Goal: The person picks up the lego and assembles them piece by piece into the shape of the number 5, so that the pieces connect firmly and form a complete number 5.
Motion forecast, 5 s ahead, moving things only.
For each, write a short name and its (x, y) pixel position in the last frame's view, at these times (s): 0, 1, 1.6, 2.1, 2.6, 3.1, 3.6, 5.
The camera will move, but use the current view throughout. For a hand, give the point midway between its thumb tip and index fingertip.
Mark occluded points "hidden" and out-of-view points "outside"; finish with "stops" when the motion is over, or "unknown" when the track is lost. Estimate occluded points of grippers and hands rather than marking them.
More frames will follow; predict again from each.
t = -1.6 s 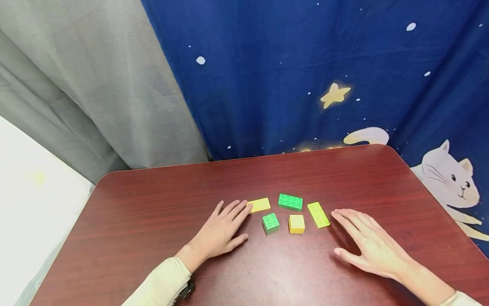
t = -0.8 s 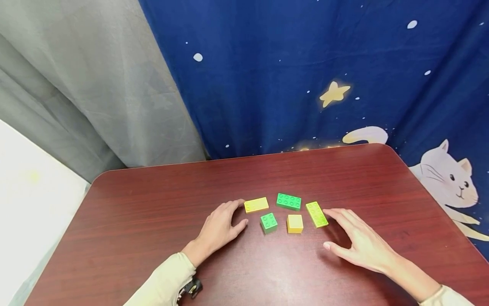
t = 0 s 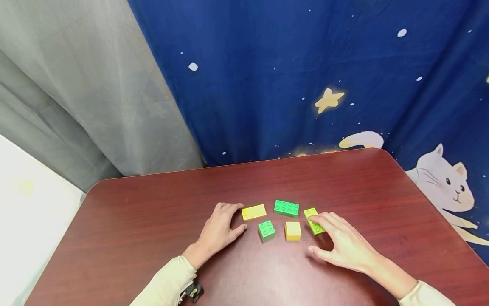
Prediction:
yellow square lego brick: (293, 230) (293, 230) (293, 230) (293, 231) (293, 231) (293, 231) (290, 222) (263, 206)
right hand: (304, 235) (292, 233) (291, 234) (291, 233) (290, 234) (290, 235) (289, 225) (261, 207)

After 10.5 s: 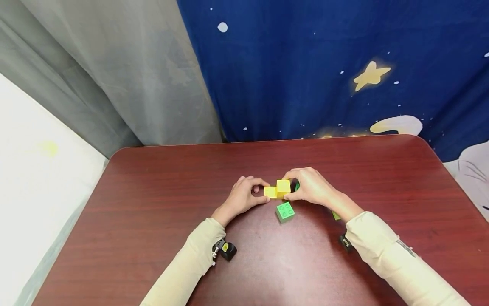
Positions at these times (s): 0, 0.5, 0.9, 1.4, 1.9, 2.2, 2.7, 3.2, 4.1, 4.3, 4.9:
long green lego brick: (297, 186) (297, 186) (297, 186) (314, 194) (313, 192) (313, 192) (311, 189) (306, 180) (291, 181) (287, 182) (281, 183)
right hand: (278, 192) (293, 187) (306, 190) (308, 194) (308, 193) (309, 191) (308, 187) (305, 179) (293, 180) (290, 181) (284, 183)

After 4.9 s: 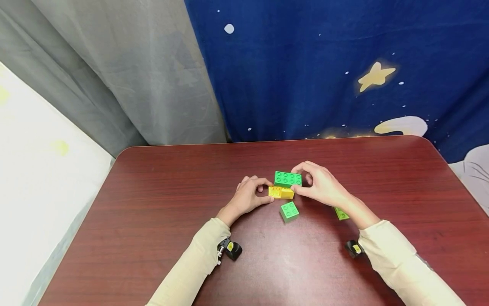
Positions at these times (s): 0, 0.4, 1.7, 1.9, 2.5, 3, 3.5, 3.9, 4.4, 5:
left hand: (269, 194) (268, 194) (268, 194) (268, 194) (267, 195) (268, 194) (268, 194) (268, 195) (268, 194) (271, 184)

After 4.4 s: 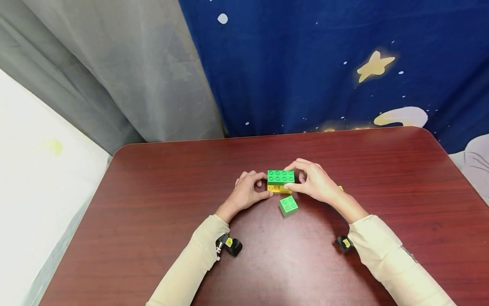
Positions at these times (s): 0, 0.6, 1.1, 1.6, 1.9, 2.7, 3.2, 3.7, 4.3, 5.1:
green square lego brick: (288, 206) (288, 206) (288, 206) (288, 206) (288, 206) (288, 206) (288, 206) (288, 206) (290, 208) (311, 191)
left hand: (266, 189) (269, 179) (270, 182) (271, 183) (271, 182) (272, 183) (272, 182) (273, 181) (274, 181) (277, 182)
right hand: (280, 181) (280, 182) (280, 185) (281, 185) (281, 184) (318, 177) (311, 191) (289, 210) (290, 215) (310, 200)

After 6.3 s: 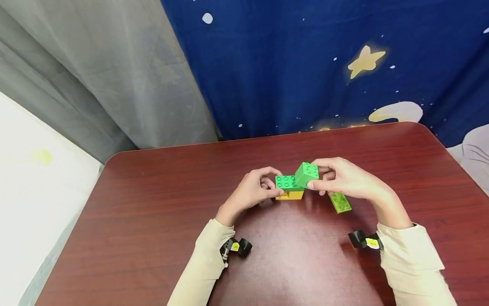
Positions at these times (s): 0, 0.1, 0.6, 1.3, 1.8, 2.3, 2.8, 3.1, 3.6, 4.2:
green square lego brick: (307, 175) (307, 175) (307, 180) (293, 174) (291, 169) (286, 174) stops
left hand: (279, 187) (279, 187) (279, 187) (280, 186) (280, 186) (280, 186) (280, 186) (280, 183) (276, 174) (274, 172)
right hand: (304, 182) (303, 182) (302, 186) (291, 177) (291, 172) (286, 176) (283, 179) (284, 178) (284, 177) (289, 166)

